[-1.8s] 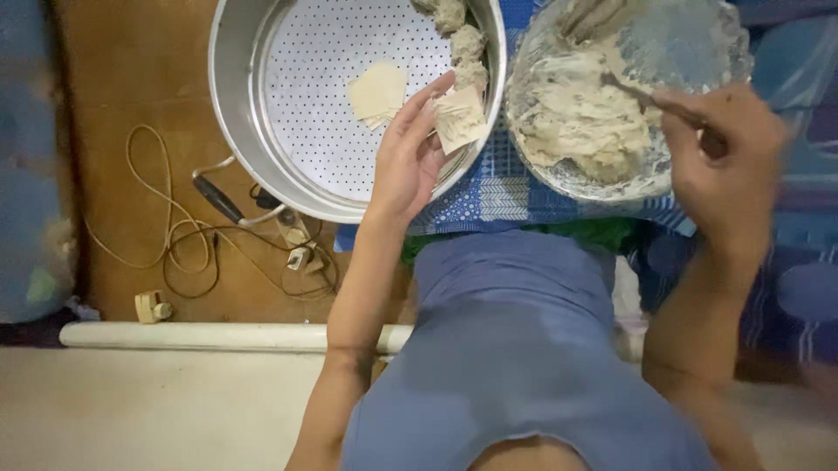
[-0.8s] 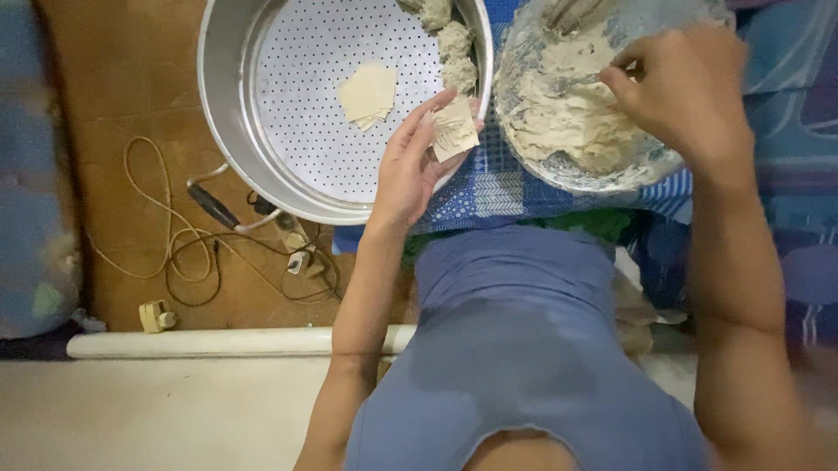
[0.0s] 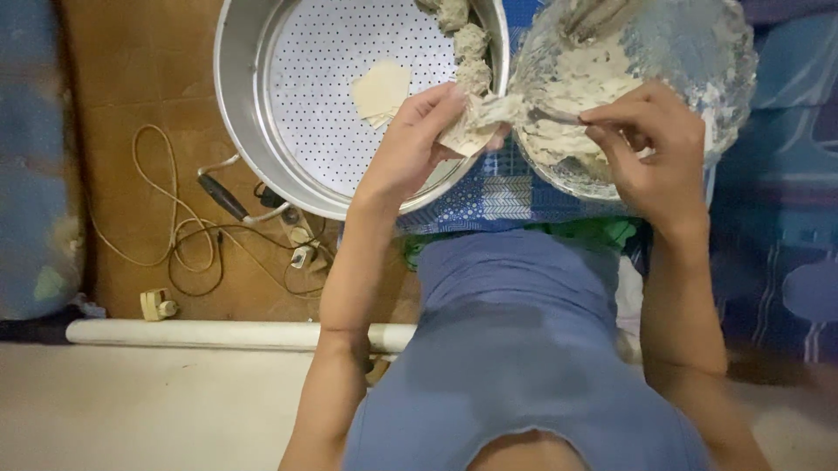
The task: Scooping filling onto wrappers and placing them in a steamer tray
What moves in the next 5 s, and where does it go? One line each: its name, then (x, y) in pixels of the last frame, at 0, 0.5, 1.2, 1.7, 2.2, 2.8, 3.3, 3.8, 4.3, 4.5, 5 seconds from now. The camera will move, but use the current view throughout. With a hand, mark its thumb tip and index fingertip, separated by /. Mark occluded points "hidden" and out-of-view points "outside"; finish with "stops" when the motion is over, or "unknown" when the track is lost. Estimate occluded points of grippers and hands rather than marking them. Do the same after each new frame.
square dumpling wrapper with filling: (470, 128) (475, 136) (460, 106) (450, 96) (449, 97) (456, 102) (466, 112) (468, 123) (471, 121) (471, 122) (474, 101)
metal fork: (557, 116) (560, 128) (592, 96) (579, 100) (567, 98) (531, 117) (636, 107) (674, 97) (620, 66) (647, 71) (630, 90)
left hand: (464, 96)/(487, 106) (494, 129)/(497, 131) (462, 95)/(471, 80) (446, 85)/(461, 57) (435, 84)/(452, 53) (442, 95)/(467, 64) (455, 111)/(466, 75) (453, 121)/(470, 89) (459, 118)/(473, 90) (459, 116)/(478, 91) (466, 97)/(473, 56)
right hand: (588, 121)/(585, 119) (582, 125)/(582, 120) (625, 113)/(626, 97) (606, 110)/(605, 99) (585, 109)/(589, 99) (557, 126)/(551, 116) (648, 117)/(653, 107) (689, 64)/(691, 75) (654, 57)/(656, 85) (647, 62)/(642, 63) (673, 103)/(657, 99)

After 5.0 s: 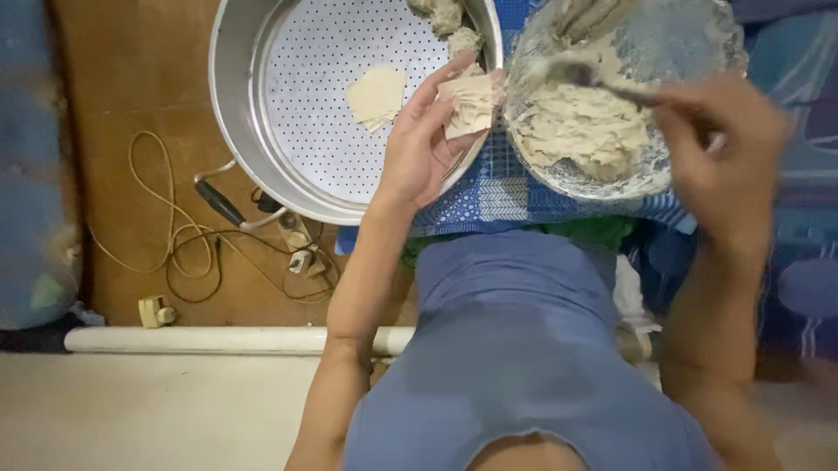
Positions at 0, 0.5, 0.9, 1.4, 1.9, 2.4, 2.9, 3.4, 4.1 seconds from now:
square dumpling wrapper with filling: (466, 105) (474, 116) (479, 118) (473, 99) (474, 91) (466, 91) (459, 88) (457, 87) (438, 76)
metal fork: (621, 92) (552, 117) (554, 115) (580, 99) (569, 101) (641, 66) (558, 120) (535, 115) (575, 104)
left hand: (458, 101)/(465, 60) (467, 97)/(497, 93) (477, 106)/(507, 96) (469, 96)/(485, 75) (471, 97)/(482, 69) (466, 96)/(473, 75) (461, 89)/(466, 45) (457, 87)/(464, 47) (425, 80)/(431, 32)
right hand: (662, 104)/(647, 100) (585, 117)/(576, 114) (585, 114)/(576, 112) (611, 101)/(609, 96) (598, 106)/(591, 102) (656, 89)/(660, 77) (587, 126)/(581, 119) (567, 126)/(557, 118) (600, 116)/(599, 109)

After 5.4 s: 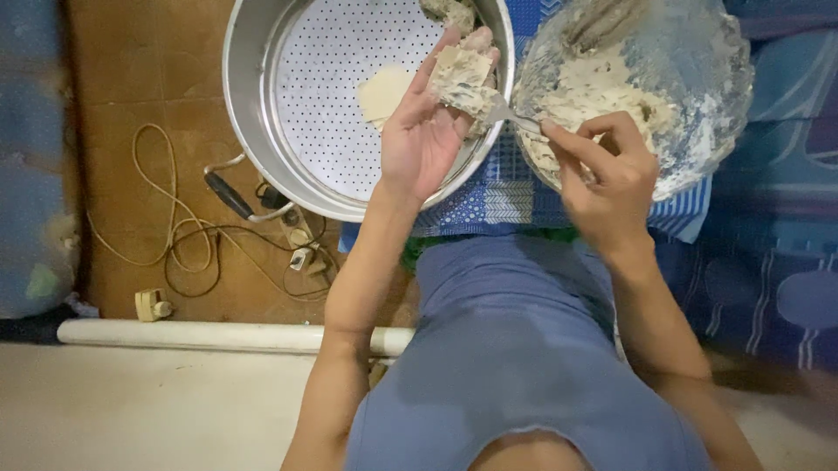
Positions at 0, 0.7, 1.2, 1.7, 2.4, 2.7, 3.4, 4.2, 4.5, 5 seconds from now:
square dumpling wrapper with filling: (458, 76) (445, 72) (479, 106) (482, 106) (481, 65) (475, 68) (464, 65) (464, 75) (469, 79) (462, 67)
metal fork: (524, 122) (616, 103) (617, 108) (637, 96) (573, 96) (558, 107) (575, 119) (574, 107) (577, 107) (586, 115)
left hand: (440, 91)/(455, 34) (428, 77)/(420, 35) (463, 91)/(485, 70) (469, 102)/(488, 74) (472, 91)/(462, 31) (469, 92)/(460, 41) (465, 81)/(442, 44) (459, 95)/(441, 26) (475, 102)/(426, 13) (466, 93)/(432, 13)
right hand: (554, 136)/(546, 126) (652, 122)/(644, 110) (642, 109)/(653, 119) (611, 91)/(638, 114) (609, 120)/(597, 103) (586, 127)/(575, 113) (598, 133)/(603, 115) (608, 121)/(596, 111) (616, 121)/(600, 112) (618, 132)/(613, 119)

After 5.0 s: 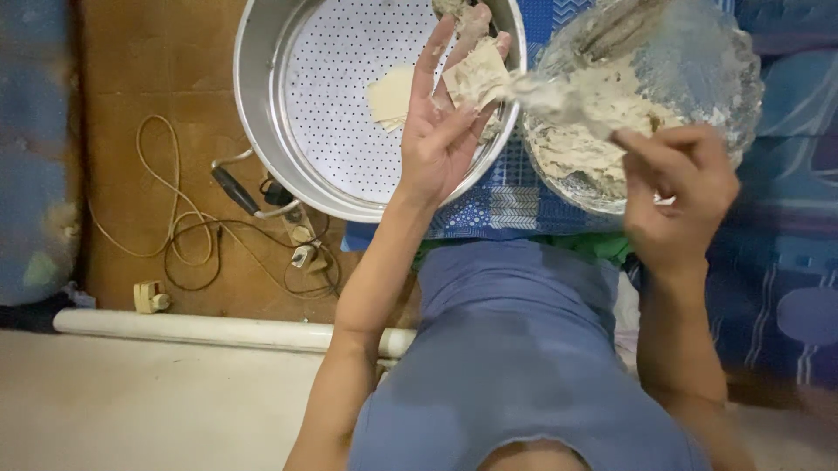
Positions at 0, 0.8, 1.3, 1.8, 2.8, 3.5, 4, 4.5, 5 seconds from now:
square dumpling wrapper with filling: (477, 76) (480, 88) (480, 87) (485, 99) (487, 100) (465, 109) (478, 143) stops
metal fork: (597, 127) (575, 138) (579, 123) (542, 138) (574, 127) (682, 102) (622, 125) (647, 114) (687, 107)
left hand: (479, 101)/(448, 21) (438, 84)/(468, 52) (468, 92)/(456, 39) (467, 98)/(470, 28) (468, 87)/(486, 34) (443, 97)/(460, 63) (467, 134)/(474, 97) (478, 132)/(486, 102) (478, 134)/(482, 103)
right hand: (628, 145)/(624, 132) (617, 155)/(602, 144) (631, 153)/(619, 141) (593, 156)/(565, 146) (612, 140)/(599, 132) (712, 121)/(706, 107) (652, 129)/(655, 140) (624, 109)/(639, 112) (665, 88)/(693, 116)

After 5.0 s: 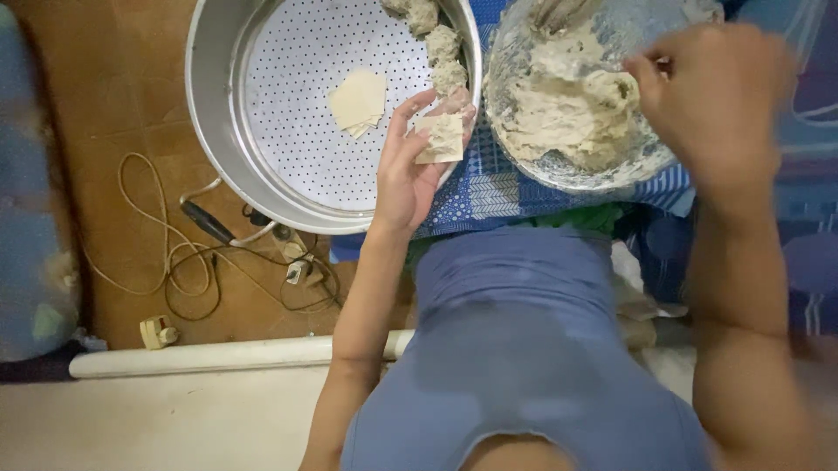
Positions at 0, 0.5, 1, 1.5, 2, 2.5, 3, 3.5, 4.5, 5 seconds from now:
square dumpling wrapper with filling: (439, 139) (439, 138) (438, 142) (440, 140) (428, 131) (425, 124) (428, 124) (419, 119) (416, 117) (423, 116)
metal fork: (648, 68) (584, 70) (533, 112) (508, 132) (526, 129) (522, 129) (501, 138) (512, 139) (529, 128) (516, 230)
left hand: (433, 131)/(433, 97) (433, 127)/(436, 95) (410, 120)/(434, 95) (440, 130)/(438, 96) (424, 123)/(414, 91) (417, 119)/(411, 89) (417, 121)/(424, 96) (415, 116)/(412, 85) (407, 118)/(391, 77) (416, 118)/(401, 74)
right hand: (623, 52)/(656, 76) (602, 59)/(617, 79) (566, 117)/(552, 107) (540, 134)/(526, 129) (566, 129)/(547, 120) (557, 137)/(542, 125) (536, 145)/(518, 137) (547, 143)/(532, 134) (572, 134)/(556, 126) unknown

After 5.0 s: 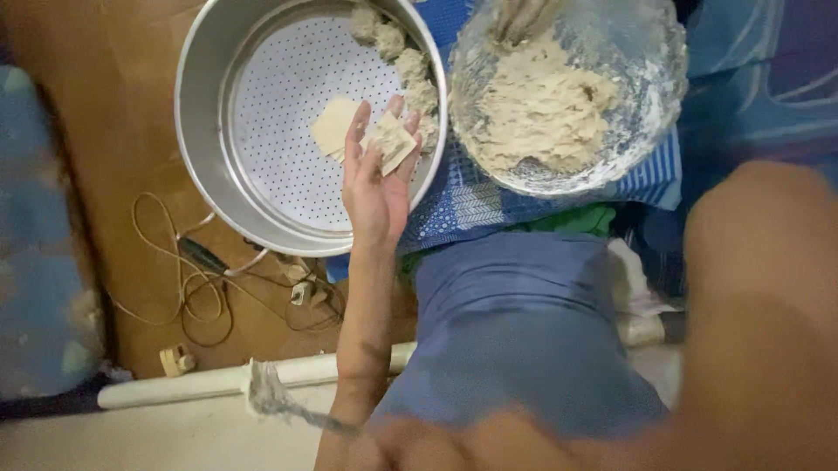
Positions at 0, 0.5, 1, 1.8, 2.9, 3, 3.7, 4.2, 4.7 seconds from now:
metal fork: (462, 253) (428, 441) (509, 135) (457, 155) (460, 172) (462, 172) (475, 170) (583, 144) (548, 131)
left hand: (381, 145)/(364, 104) (365, 148)/(350, 110) (378, 136)/(363, 98) (381, 135)/(382, 93) (365, 135)/(379, 97) (362, 135)/(380, 97) (355, 124)/(380, 99) (371, 145)/(383, 111) (381, 150)/(382, 111)

